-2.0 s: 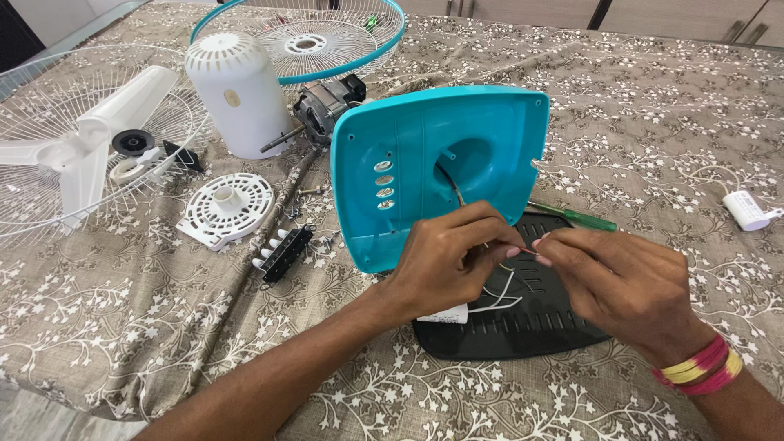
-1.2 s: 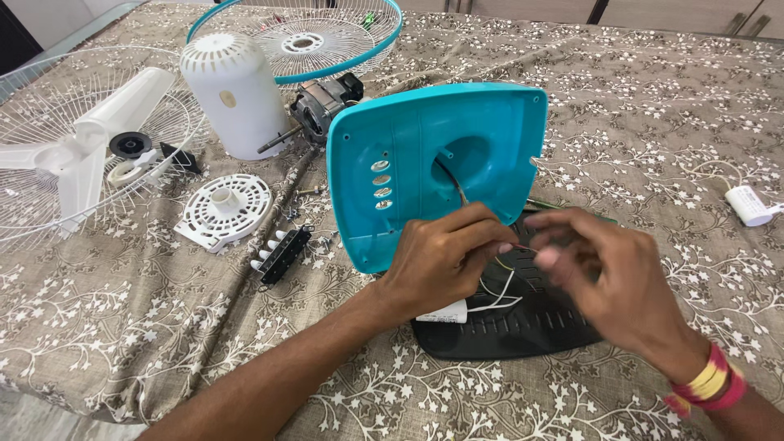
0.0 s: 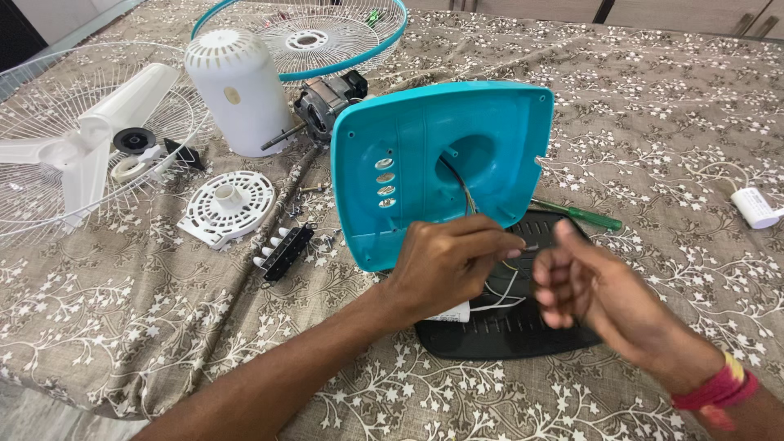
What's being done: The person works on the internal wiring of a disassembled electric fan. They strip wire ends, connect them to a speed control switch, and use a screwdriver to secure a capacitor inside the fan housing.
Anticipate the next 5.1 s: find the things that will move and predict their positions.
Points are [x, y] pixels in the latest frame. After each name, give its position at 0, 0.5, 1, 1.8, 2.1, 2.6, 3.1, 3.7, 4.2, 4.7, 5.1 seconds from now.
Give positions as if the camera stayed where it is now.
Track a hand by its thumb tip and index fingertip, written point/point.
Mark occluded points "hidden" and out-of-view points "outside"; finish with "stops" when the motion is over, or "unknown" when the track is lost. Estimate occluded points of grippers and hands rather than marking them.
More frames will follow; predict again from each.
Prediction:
left hand: [505, 253]/[517, 246] [515, 254]/[524, 245] [516, 267]/[524, 258] [509, 260]/[515, 253] [513, 268]/[517, 259] [509, 261]/[514, 250] [509, 260]/[509, 250] [512, 266]/[518, 254] [504, 253]/[509, 245] [502, 264]/[508, 256] [488, 247]/[502, 243]
right hand: [563, 228]/[539, 280] [539, 249]/[552, 240] [553, 246]/[549, 263] [539, 273]/[531, 259] [542, 260]/[550, 255] [550, 234]/[548, 274] [539, 265]/[537, 250] [550, 246]/[555, 275] [535, 261]/[547, 245] [530, 257]/[520, 272] [537, 259]/[546, 255]

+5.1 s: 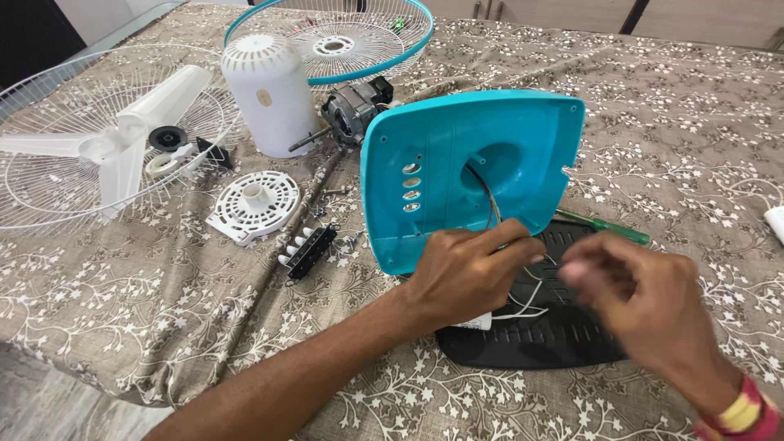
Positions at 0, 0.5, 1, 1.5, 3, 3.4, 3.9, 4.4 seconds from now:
bundle of thin coloured fan wires: [497, 214] [499, 217] [500, 224] [498, 221] [504, 226] [503, 221] [526, 260] [519, 256]
left hand: [521, 256]/[537, 252] [528, 265]/[543, 258] [532, 275]/[550, 270] [541, 273]/[550, 261] [534, 278]/[553, 272] [552, 269]/[551, 256] [540, 242]/[543, 227] [521, 228]/[527, 217]
right hand: [568, 270]/[578, 267] [572, 277]/[567, 261] [575, 266]/[580, 292] [567, 288]/[572, 265] [571, 271]/[570, 292] [629, 230]/[614, 281] [600, 242]/[601, 258] [612, 329]/[607, 366]

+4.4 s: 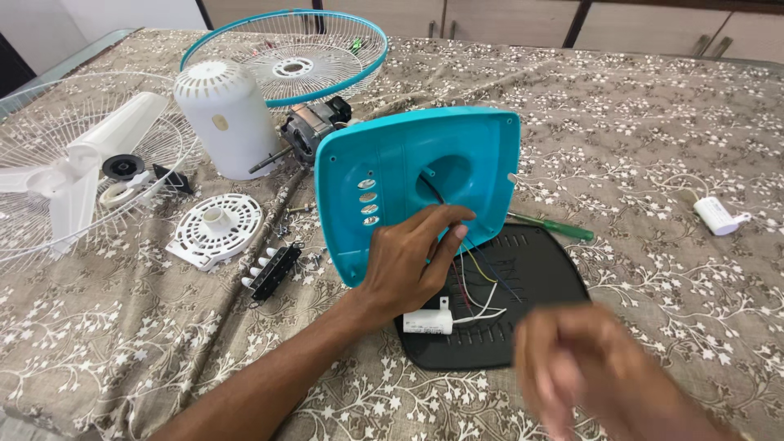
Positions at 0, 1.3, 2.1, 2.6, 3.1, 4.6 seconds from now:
black push-button speed switch: [274, 271] [274, 271] [280, 263] [246, 261] [496, 232] [477, 237]
bundle of thin coloured fan wires: [469, 255] [466, 237] [466, 237] [466, 237] [466, 237] [491, 283]
left hand: [464, 228]/[468, 218] [422, 221]/[441, 221] [294, 271]/[255, 249] [264, 260]/[227, 251] [484, 224]/[495, 198] [472, 236]/[487, 206]
right hand: [554, 315]/[554, 349] [540, 238]/[534, 239] [550, 255]/[540, 250] [547, 267]/[522, 241] [537, 246]/[521, 237] [526, 279]/[510, 275]

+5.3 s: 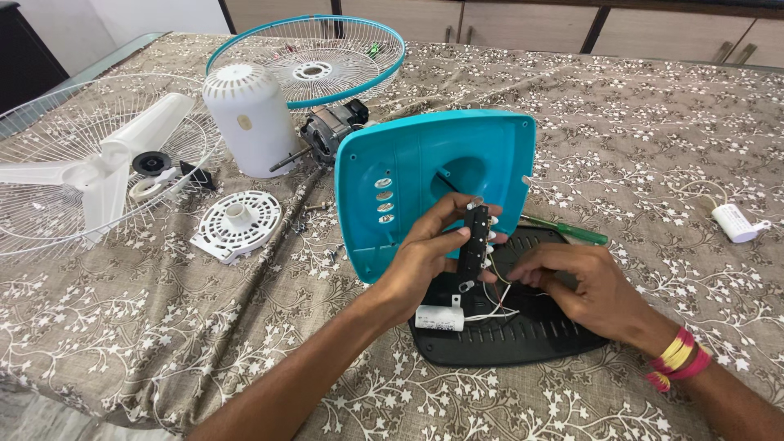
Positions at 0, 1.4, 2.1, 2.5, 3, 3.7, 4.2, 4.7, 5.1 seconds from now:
black push-button speed switch: [475, 244] [479, 259] [485, 263] [487, 250] stops
bundle of thin coloured fan wires: [500, 279] [474, 209] [474, 211] [465, 202] stops
left hand: [466, 227]/[485, 205] [491, 235]/[506, 233] [491, 237]/[511, 231] [489, 244]/[503, 224] [485, 239]/[486, 214] [491, 252]/[487, 215] stops
right hand: [541, 281]/[517, 276] [549, 252]/[548, 241] [525, 264]/[520, 248] [521, 266]/[517, 253] stops

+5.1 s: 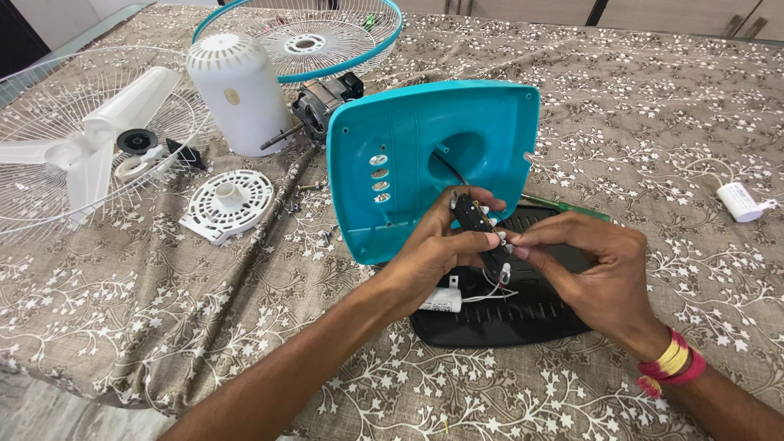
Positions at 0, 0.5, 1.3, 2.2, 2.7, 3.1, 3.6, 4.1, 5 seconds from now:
left hand: [492, 236]/[490, 200] [491, 233]/[491, 199] [492, 232]/[498, 205] [495, 236]/[502, 207] [498, 234]/[506, 201] [500, 238]/[502, 199] [502, 240]/[506, 202] stops
right hand: [523, 252]/[521, 239] [522, 252]/[522, 239] [521, 258]/[519, 245] [523, 259]/[521, 247] [521, 263]/[521, 251] [519, 268]/[519, 254] [519, 266]/[519, 254] [522, 258]/[522, 240] [525, 258]/[537, 237]

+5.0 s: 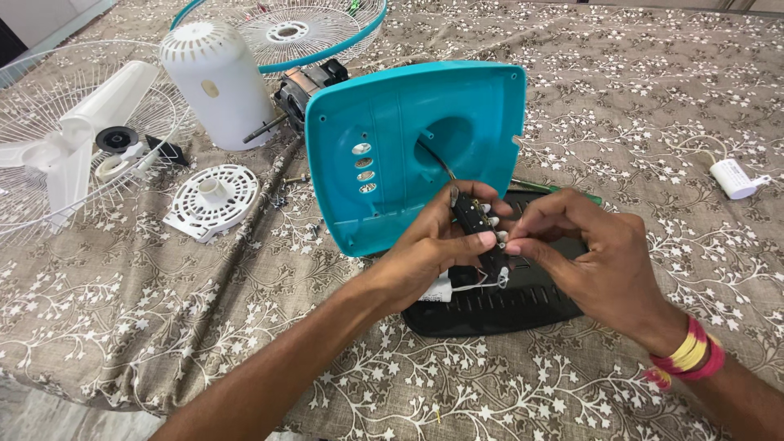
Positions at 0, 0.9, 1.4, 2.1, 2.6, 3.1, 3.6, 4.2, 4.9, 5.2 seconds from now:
left hand: [493, 233]/[492, 194] [490, 226]/[485, 197] [495, 229]/[483, 202] [494, 224]/[485, 199] [498, 226]/[485, 207] [500, 229]/[487, 211] [499, 221]/[478, 173] [500, 229]/[484, 199] [493, 224]/[493, 208] [484, 218]/[489, 206]
right hand: [514, 246]/[526, 224] [515, 245]/[509, 232] [517, 245]/[515, 236] [519, 238]/[516, 224] [514, 243]/[512, 234] [513, 244]/[512, 247] [507, 244]/[512, 235] [516, 238]/[522, 234] [523, 242]/[530, 240] [520, 244]/[526, 242]

